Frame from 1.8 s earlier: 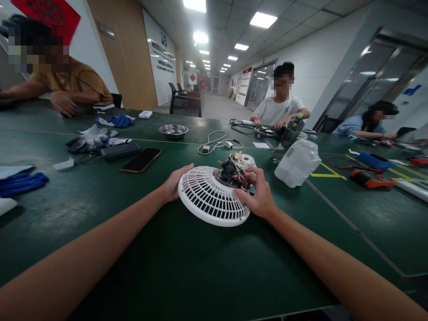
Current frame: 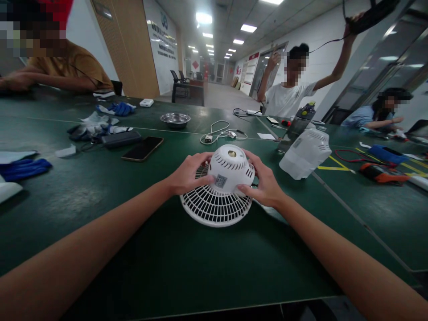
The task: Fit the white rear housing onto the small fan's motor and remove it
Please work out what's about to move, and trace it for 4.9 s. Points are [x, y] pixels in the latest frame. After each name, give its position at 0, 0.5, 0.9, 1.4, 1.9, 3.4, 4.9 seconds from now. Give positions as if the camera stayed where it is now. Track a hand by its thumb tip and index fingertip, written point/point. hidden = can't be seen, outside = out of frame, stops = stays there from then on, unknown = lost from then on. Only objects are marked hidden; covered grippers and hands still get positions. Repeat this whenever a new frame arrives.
left hand: [217, 178]/[219, 160] [217, 187]/[220, 170] [217, 189]/[220, 169] [217, 190]/[220, 168] [219, 191]/[220, 171] [217, 199]/[218, 143] [217, 201]/[221, 148]
right hand: [237, 185]/[240, 149] [237, 187]/[239, 149] [238, 189]/[241, 149] [236, 190]/[239, 149] [235, 190]/[236, 149] [232, 199]/[236, 153] [234, 199]/[234, 156]

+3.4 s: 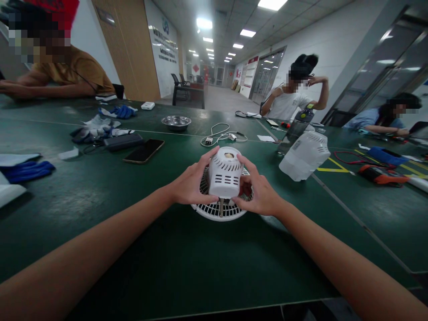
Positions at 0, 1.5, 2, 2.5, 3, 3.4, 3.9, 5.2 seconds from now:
white fan grille with motor: [220, 194] [220, 192] [221, 185] [219, 180] [224, 167] [224, 170] stops
white rear motor housing: [225, 173] [228, 176] [233, 164] [240, 160] [247, 174] [271, 155] [271, 164] [271, 164]
stack of white plastic housings: [304, 156] [304, 156] [304, 156] [304, 156] [304, 156] [304, 156] [308, 155] [287, 150]
left hand: [217, 201]/[218, 146] [217, 203]/[221, 151] [214, 171]/[212, 149] [188, 150]/[198, 149] [205, 160]/[205, 163] stops
right hand: [232, 200]/[236, 155] [234, 201]/[234, 158] [251, 179]/[249, 147] [239, 182]/[255, 145] [248, 166]/[233, 172] [259, 167]/[271, 147] [299, 155]/[318, 140] [275, 163]/[291, 159]

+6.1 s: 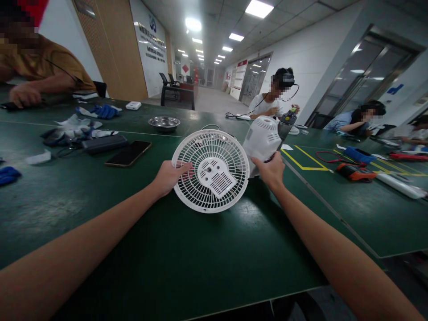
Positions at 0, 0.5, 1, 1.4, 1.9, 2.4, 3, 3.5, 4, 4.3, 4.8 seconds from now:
white rear motor housing: hidden hidden hidden hidden hidden hidden [306, 140] [302, 136] [257, 144] [248, 156] [240, 154]
stack of white plastic housings: [262, 143] [281, 147] [293, 145] [294, 151] [296, 151] [295, 151] [294, 152] [288, 157] stops
right hand: [252, 156]/[266, 154] [275, 155]/[290, 153] [285, 154]/[301, 151] [296, 153]/[310, 150] [300, 150]/[316, 144] unknown

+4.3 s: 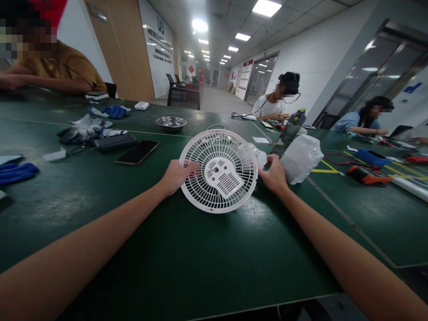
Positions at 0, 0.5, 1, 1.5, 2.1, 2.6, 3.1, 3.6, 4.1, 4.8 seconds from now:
white fan grille with motor: [219, 171] [220, 173] [224, 167] [215, 186] [214, 188] [214, 189] [214, 190] [214, 198] [218, 193] [214, 202]
white rear motor housing: [257, 158] [252, 156] [252, 156] [252, 156] [248, 159] [246, 153] [229, 168] [227, 174] [234, 170] [229, 177]
left hand: [200, 164]/[200, 166] [200, 164]/[199, 167] [194, 155]/[198, 158] [198, 163]/[201, 167] [200, 163]/[199, 170] [199, 164]/[199, 171] [199, 163]/[198, 156] [215, 190]/[215, 169] [222, 181]/[220, 170] [216, 194]/[217, 172]
right hand: [253, 168]/[263, 158] [247, 168]/[246, 173] [249, 168]/[249, 157] [231, 190]/[238, 166] [249, 172]/[258, 154] [262, 159]/[254, 155] [235, 186]/[241, 155] [230, 192]/[234, 161] [233, 184]/[240, 158] [228, 194]/[235, 165]

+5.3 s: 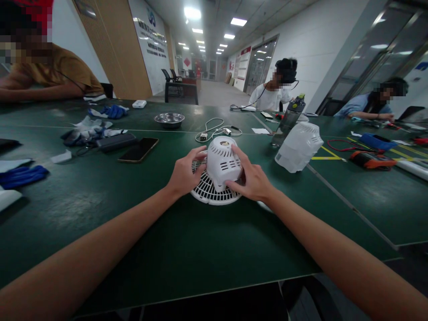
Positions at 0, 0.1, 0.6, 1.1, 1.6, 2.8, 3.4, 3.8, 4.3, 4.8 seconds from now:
left hand: [209, 168]/[208, 146] [212, 175]/[210, 145] [218, 185]/[211, 139] [218, 186]/[212, 141] [210, 178]/[207, 141] [182, 158]/[178, 164] [176, 159]/[180, 156] [178, 160]/[179, 157] [179, 160]/[180, 159] [180, 162]/[184, 164]
right hand: [225, 182]/[231, 146] [229, 184]/[230, 147] [229, 187]/[230, 146] [230, 186]/[228, 149] [225, 187]/[229, 147] [253, 156]/[268, 168] [259, 168]/[252, 167] [261, 171]/[254, 164] [261, 171]/[257, 162] [253, 168]/[251, 167]

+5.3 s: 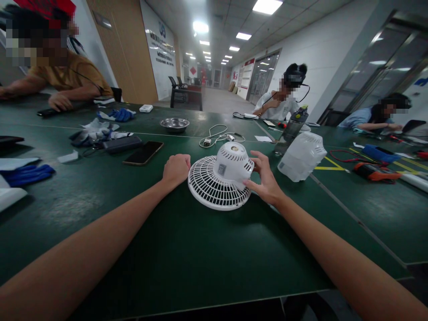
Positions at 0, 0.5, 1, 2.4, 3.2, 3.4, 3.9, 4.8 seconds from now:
white fan grille with motor: [219, 183] [220, 182] [217, 183] [225, 168] [215, 163] stops
white rear motor housing: [234, 163] [234, 163] [231, 162] hidden [263, 163] [263, 163] [263, 163] hidden
stack of white plastic housings: [302, 156] [302, 156] [302, 156] [302, 156] [298, 150] [297, 148] [275, 144] [283, 146]
left hand: [188, 166]/[188, 170] [187, 166]/[188, 172] [184, 164]/[188, 171] [208, 166]/[207, 165] [202, 162]/[200, 160] stops
right hand: [243, 181]/[251, 153] [235, 183]/[246, 151] [230, 182]/[246, 153] unknown

